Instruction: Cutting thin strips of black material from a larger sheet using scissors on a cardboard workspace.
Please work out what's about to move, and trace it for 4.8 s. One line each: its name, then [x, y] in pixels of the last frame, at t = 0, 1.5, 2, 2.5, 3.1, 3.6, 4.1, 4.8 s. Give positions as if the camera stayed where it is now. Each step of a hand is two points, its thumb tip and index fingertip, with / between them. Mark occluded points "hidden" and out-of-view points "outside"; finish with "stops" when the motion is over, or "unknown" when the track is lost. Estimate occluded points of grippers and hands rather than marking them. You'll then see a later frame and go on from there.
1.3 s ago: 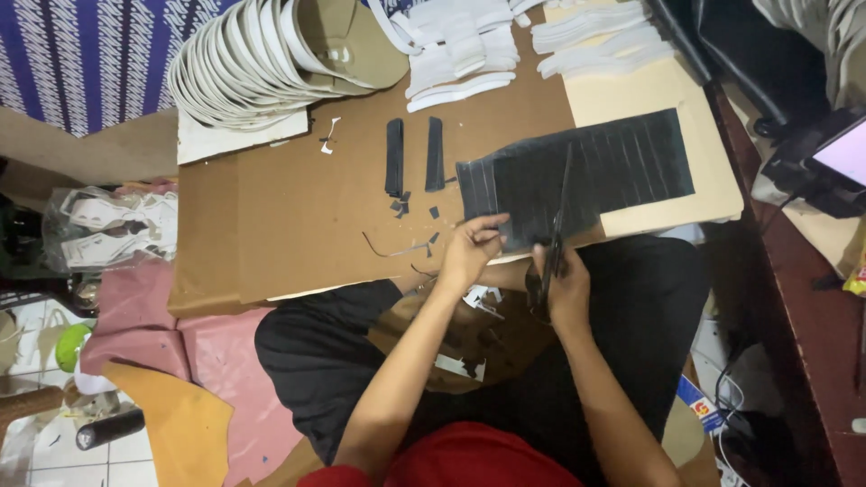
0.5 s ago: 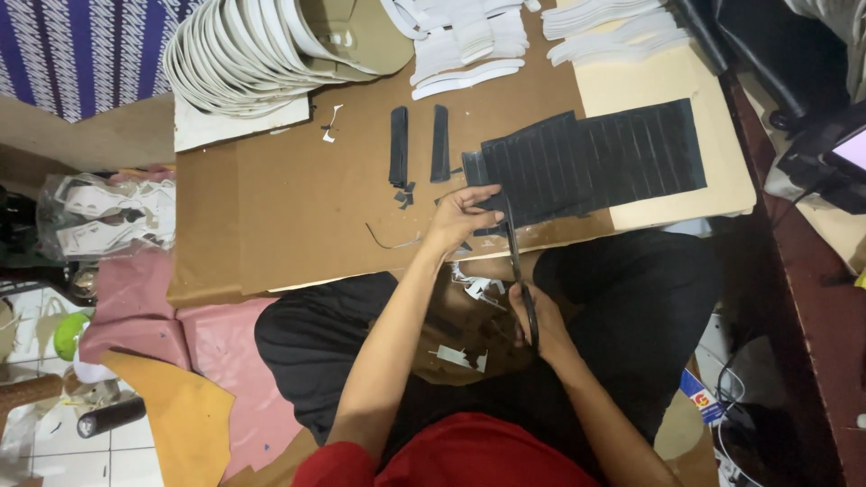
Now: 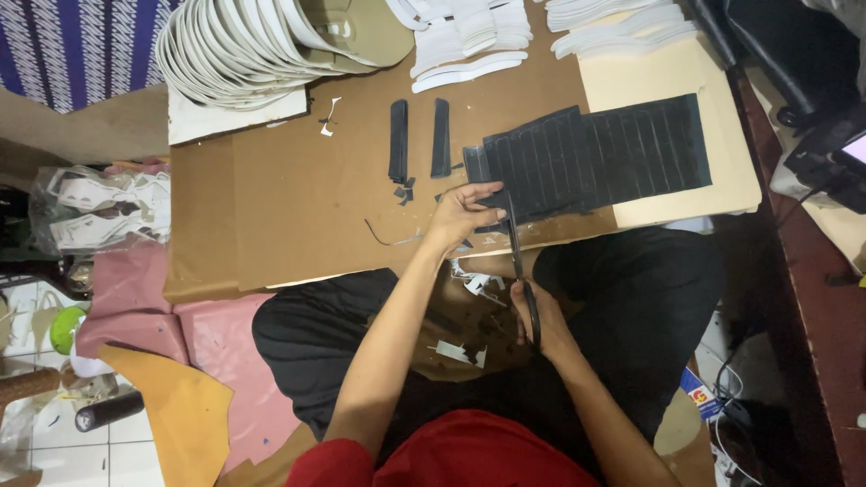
large black scissors: [520, 275] [516, 260] stops
small black lined sheet: [539, 165] [540, 168] [543, 173] [544, 176] [544, 187] [544, 188] [542, 199] [541, 200]
left hand: [505, 216]/[498, 185] [504, 214]/[497, 183] [501, 209]/[490, 175] [502, 212]/[491, 175] [500, 210]/[490, 176] [501, 210]/[491, 176] [496, 205]/[484, 172] [496, 206]/[483, 173]
right hand: [517, 277]/[514, 314] [512, 266]/[512, 307] [511, 265]/[510, 302] [513, 254]/[505, 294] [507, 262]/[502, 300] stops

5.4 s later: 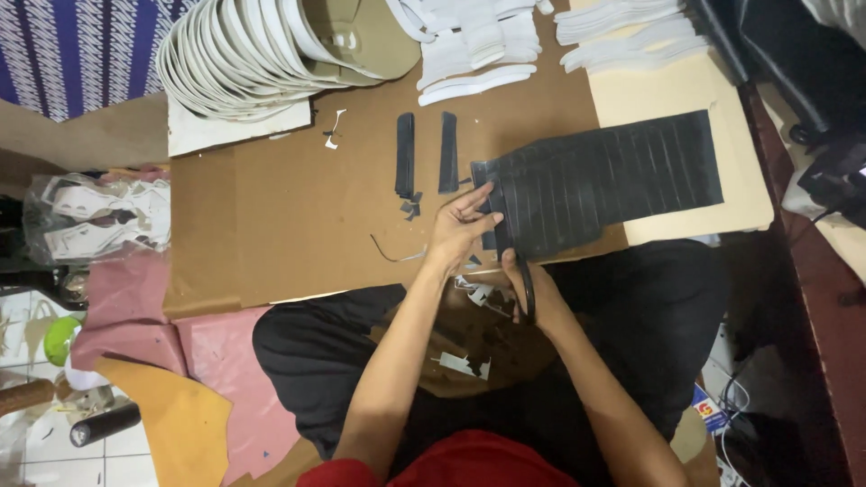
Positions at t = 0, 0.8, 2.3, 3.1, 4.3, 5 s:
large black scissors: [518, 253] [516, 251] [529, 297] [529, 296] [566, 261] [528, 280]
thin black strip: hidden hidden [478, 236] [481, 235] [496, 256] [492, 257]
left hand: [502, 218]/[488, 184] [499, 217]/[486, 184] [486, 248]/[486, 246] [491, 247]/[498, 246] [502, 242]/[489, 223] [486, 234]/[496, 234]
right hand: [509, 249]/[504, 288] [505, 251]/[510, 287] [536, 340]/[519, 326] [527, 338]/[536, 341] [512, 308]/[535, 293] [521, 306]/[514, 308]

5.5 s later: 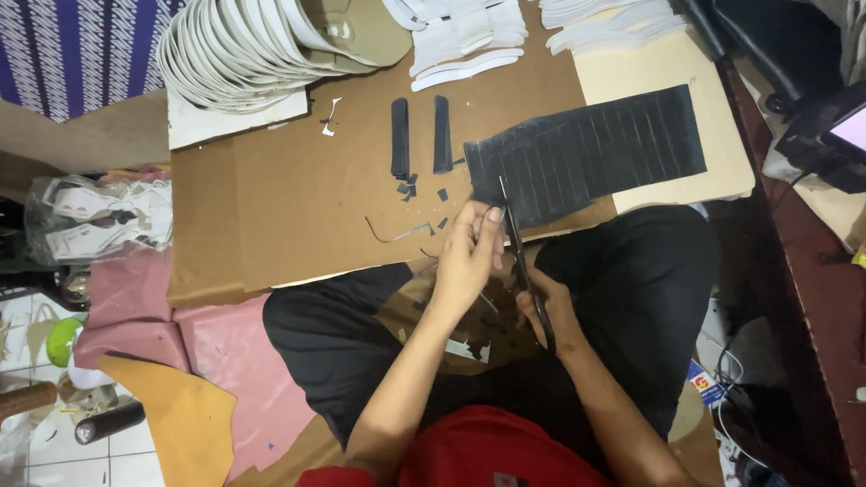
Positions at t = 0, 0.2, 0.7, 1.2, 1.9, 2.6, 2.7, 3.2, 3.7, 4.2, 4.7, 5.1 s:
left hand: [493, 212]/[501, 225] [496, 216]/[506, 224] [497, 219]/[507, 231] [501, 220]/[508, 231] [502, 213]/[507, 222] [501, 215]/[507, 227] [503, 214]/[508, 225] [500, 212]/[503, 228] [499, 214]/[501, 227] [509, 226]/[509, 232] stops
right hand: [512, 288]/[511, 298] [514, 289]/[501, 291] [520, 288]/[503, 297] [527, 289]/[511, 296] [518, 286]/[502, 291] [527, 289]/[504, 298] [528, 289]/[510, 300] [532, 293]/[517, 312] [532, 292]/[520, 318] [526, 290]/[512, 305] [535, 289]/[516, 311] [532, 290]/[520, 314]

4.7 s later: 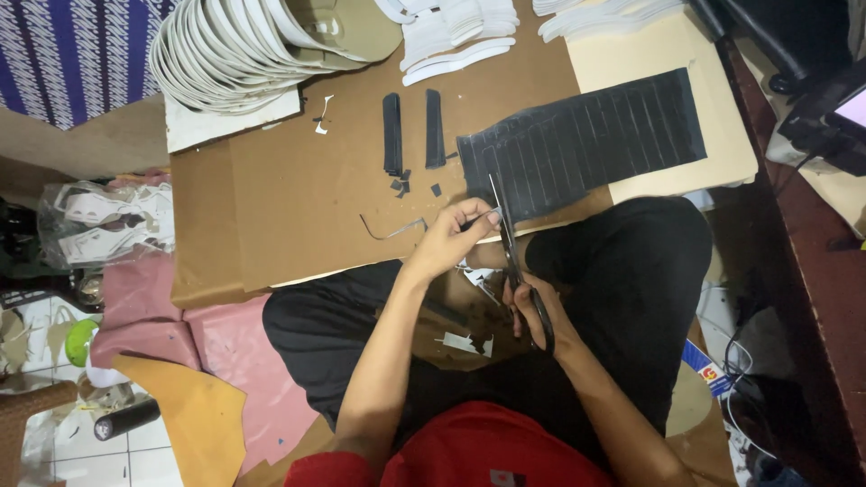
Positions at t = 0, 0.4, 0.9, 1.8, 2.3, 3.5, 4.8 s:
large black scissors: [514, 262] [513, 262] [514, 264] [511, 274] [557, 238] [559, 237] [564, 232]
thin black strip: [474, 222] [472, 218] [474, 221] [454, 221] [504, 242] [436, 130] [431, 128]
left hand: [498, 218]/[501, 227] [493, 221]/[495, 225] [491, 229]/[493, 231] [476, 239]/[466, 243] [506, 221]/[523, 203] [432, 130]/[425, 125] [495, 157]/[484, 146]
right hand: [525, 283]/[509, 305] [522, 284]/[514, 308] [532, 285]/[509, 305] [533, 300]/[533, 322] [504, 281]/[518, 273] [510, 273]/[525, 277] [532, 246]/[540, 258]

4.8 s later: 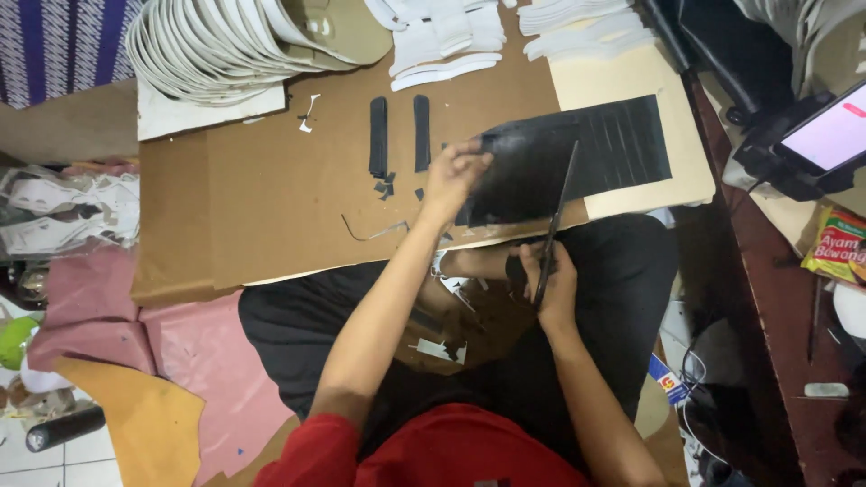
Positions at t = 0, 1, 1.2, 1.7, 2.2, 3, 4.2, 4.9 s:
large black scissors: [552, 233] [512, 269] [504, 274] [501, 262] [501, 261] [503, 266] [500, 259] [499, 259]
small black lined sheet: [522, 176] [506, 151] [501, 145] [511, 166] [511, 165] [515, 171] [517, 184] [518, 187]
left hand: [488, 159]/[476, 149] [485, 206]/[480, 170] [480, 200]/[474, 167] [491, 223]/[485, 185] [490, 222]/[485, 186] [492, 214]/[482, 179] [489, 215]/[480, 178] [486, 205]/[475, 171]
right hand: [522, 245]/[528, 257] [509, 282]/[494, 293] [502, 289]/[491, 309] [497, 273]/[493, 305] [501, 273]/[495, 304] [499, 278]/[499, 308] [493, 270]/[494, 304] [495, 265]/[494, 304]

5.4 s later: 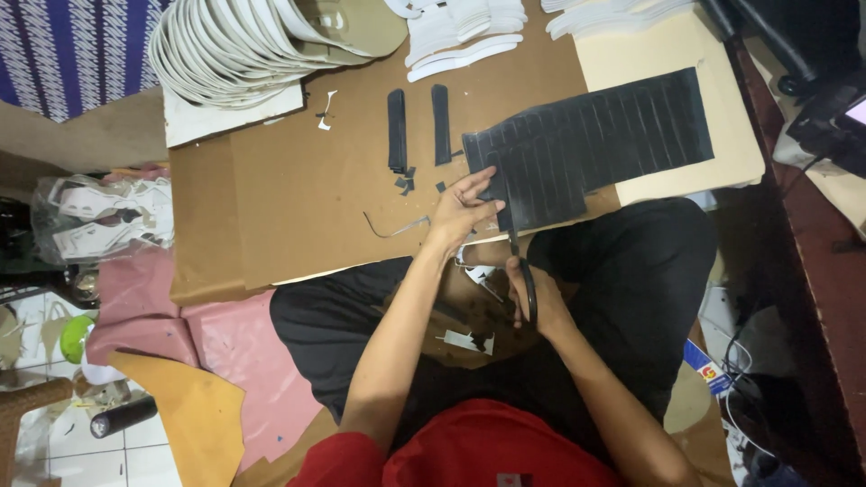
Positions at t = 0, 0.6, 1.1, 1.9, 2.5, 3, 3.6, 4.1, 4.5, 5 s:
large black scissors: [516, 252] [515, 246] [512, 247] [513, 239] [510, 237] [562, 194] [577, 166] [519, 248] [518, 244] [523, 239]
thin black strip: hidden hidden hidden hidden hidden [503, 204] [510, 213] [462, 184] [462, 185] [476, 190]
left hand: [503, 207]/[491, 169] [499, 198]/[487, 162] [498, 200]/[486, 162] [498, 202]/[485, 164] [495, 204]/[481, 167] [498, 198]/[489, 159] [511, 199]/[513, 182] [494, 185]/[482, 162] [500, 191]/[488, 168] [493, 198]/[486, 180]
right hand: [513, 256]/[512, 297] [511, 251]/[506, 292] [508, 253]/[508, 293] [505, 240]/[507, 285] [499, 237]/[503, 280] [526, 209]/[522, 231] [518, 200]/[534, 195] [512, 266]/[503, 278] [520, 263]/[505, 273] [530, 262]/[505, 258]

